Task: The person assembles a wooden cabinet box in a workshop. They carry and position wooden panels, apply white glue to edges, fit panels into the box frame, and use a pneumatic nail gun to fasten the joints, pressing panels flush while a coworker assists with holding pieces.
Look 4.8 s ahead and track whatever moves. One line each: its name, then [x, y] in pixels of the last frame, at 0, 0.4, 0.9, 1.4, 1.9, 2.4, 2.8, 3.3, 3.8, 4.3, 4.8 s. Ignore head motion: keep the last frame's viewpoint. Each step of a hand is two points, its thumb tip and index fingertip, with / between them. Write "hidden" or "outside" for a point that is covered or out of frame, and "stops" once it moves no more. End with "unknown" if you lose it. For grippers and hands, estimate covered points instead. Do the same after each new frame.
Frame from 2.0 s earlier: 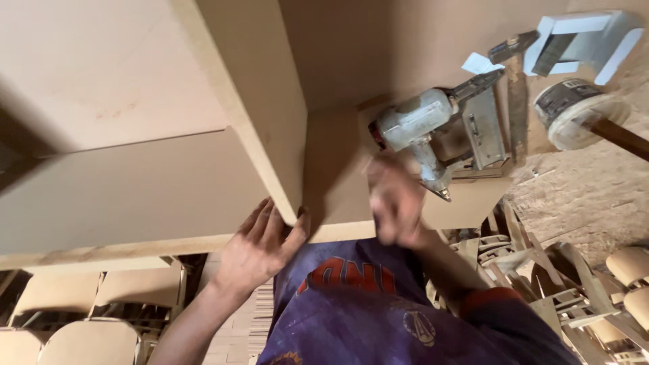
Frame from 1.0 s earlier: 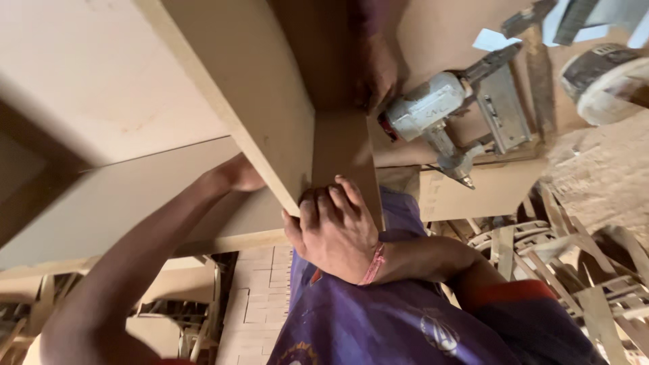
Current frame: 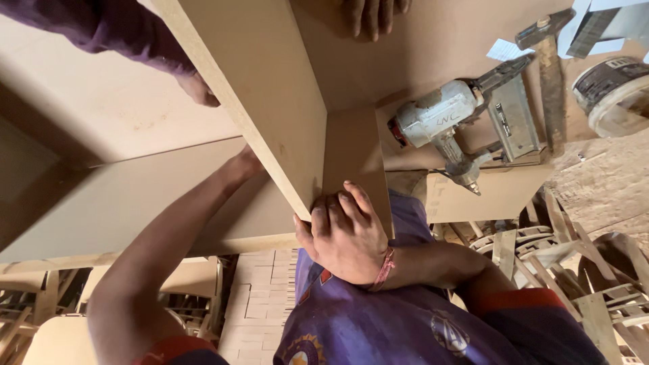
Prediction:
left hand: [299, 155]/[305, 144] [326, 243]/[310, 197] [324, 220]/[324, 199] [321, 220]/[323, 200] [316, 216]/[321, 198] [324, 216]/[321, 194] [319, 212]/[321, 194] [326, 215]/[321, 198] [325, 217]/[323, 200] [316, 217]/[320, 200] [311, 224]/[316, 201]
right hand: [298, 219]/[321, 207] [374, 136]/[367, 121] [344, 117]/[327, 107] [396, 146]/[393, 129] [360, 160]/[357, 145] [376, 154]/[374, 136] [367, 93]/[351, 80] [400, 135]/[393, 129] [384, 152]/[377, 145] [364, 158]/[354, 147] [390, 163]/[389, 150]

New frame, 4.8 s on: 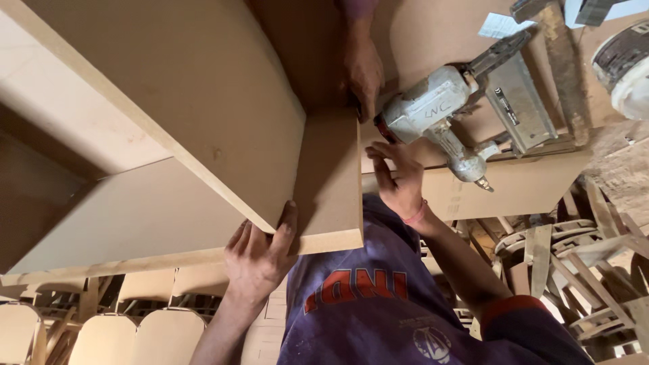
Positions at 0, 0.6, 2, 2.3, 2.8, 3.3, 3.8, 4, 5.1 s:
left hand: [291, 227]/[292, 202] [286, 235]/[286, 217] [287, 233]/[288, 215] [293, 233]/[290, 215] [291, 234]/[286, 217] [294, 234]/[289, 215] [292, 236]/[293, 215] [292, 238]/[294, 216] [280, 230]/[280, 214]
right hand: [381, 157]/[379, 144] [349, 288]/[351, 280] [322, 136]/[330, 129] [347, 193]/[375, 185] [351, 259]/[342, 268] [348, 170]/[329, 147] [356, 164]/[344, 145] [356, 165]/[345, 144] [441, 140]/[495, 117]

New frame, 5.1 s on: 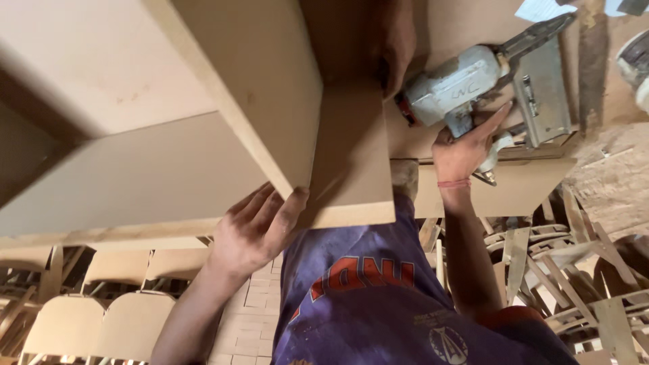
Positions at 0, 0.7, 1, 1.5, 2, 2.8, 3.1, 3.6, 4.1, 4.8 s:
grey pneumatic nail gun: [462, 89] [473, 166] [476, 167] [470, 163] [473, 160] [464, 161] [455, 167] [445, 164] [387, 160] [317, 141]
left hand: [293, 203]/[298, 184] [305, 198]/[310, 174] [303, 206]/[305, 181] [305, 233]/[290, 174] [306, 230]/[294, 173] [304, 229]/[290, 173] [298, 232]/[286, 178] [288, 220]/[272, 174] [288, 197]/[277, 152] [271, 177]/[265, 138]
right hand: [451, 129]/[511, 107] [433, 181]/[446, 176] [433, 180]/[448, 173] [433, 180]/[449, 173] [435, 181]/[442, 181] [429, 178]/[444, 170] [423, 181]/[450, 169] [412, 180]/[434, 175] [366, 165]/[366, 160] [289, 144]/[289, 145]

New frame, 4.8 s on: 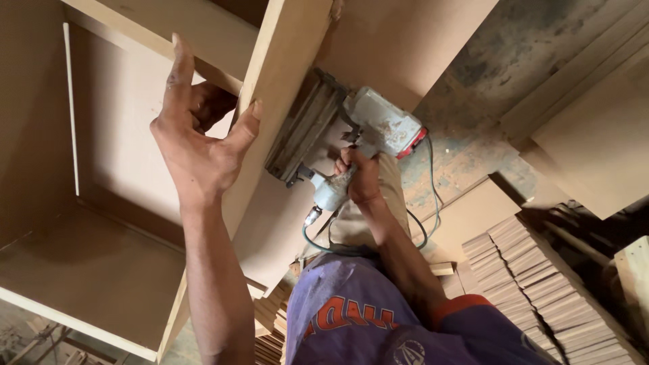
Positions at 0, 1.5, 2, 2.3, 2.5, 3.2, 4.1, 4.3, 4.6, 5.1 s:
grey pneumatic nail gun: [370, 130] [366, 143] [362, 143] [362, 144] [368, 151] [372, 156] outside hidden outside outside
left hand: [250, 111]/[177, 42] [249, 101]/[172, 36] [250, 99]/[175, 23] [252, 97]/[178, 28] [210, 81]/[180, 32] [183, 83]/[188, 34] [253, 103]/[230, 66] [255, 104]/[243, 72] [235, 89]/[218, 70] [268, 125]/[245, 132]
right hand: [349, 152]/[350, 154] [345, 167]/[344, 151] [340, 169]/[340, 160] [340, 170]/[339, 157] [341, 176]/[341, 166] [341, 180]/[342, 167] outside outside outside outside

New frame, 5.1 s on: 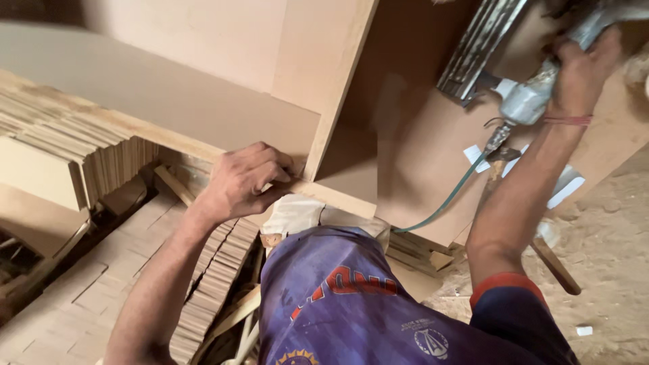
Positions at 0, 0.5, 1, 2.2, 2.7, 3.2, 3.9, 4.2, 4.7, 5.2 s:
grey pneumatic nail gun: [537, 46] [491, 53] stops
left hand: [288, 187]/[278, 182] [283, 189]/[279, 182] [282, 191]/[285, 182] [280, 198]/[289, 184] [290, 190]/[289, 183] [290, 192]/[290, 181] [297, 180]/[320, 177] [306, 174]/[324, 177] [307, 155]/[312, 135] outside
right hand: [561, 46]/[584, 18] [448, 122]/[450, 111] [324, 166]/[310, 148] [341, 277]/[353, 263] [364, 209]/[349, 197] [387, 139]/[380, 141] [521, 354]/[588, 358] unknown

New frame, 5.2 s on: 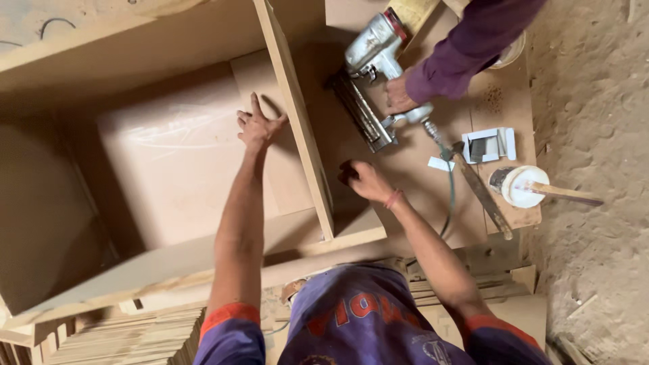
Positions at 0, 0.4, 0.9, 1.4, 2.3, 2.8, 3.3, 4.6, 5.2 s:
left hand: [293, 111]/[252, 89] [294, 92]/[260, 74] [288, 78]/[275, 62] [288, 97]/[277, 83] [287, 101]/[276, 88] [287, 101]/[275, 88] [287, 94]/[274, 83] [264, 53]/[264, 46] [285, 71]/[282, 53]
right hand: [341, 176]/[340, 167] [329, 146]/[333, 131] [289, 39]/outside [284, 37]/outside [289, 40]/[317, 2] unknown

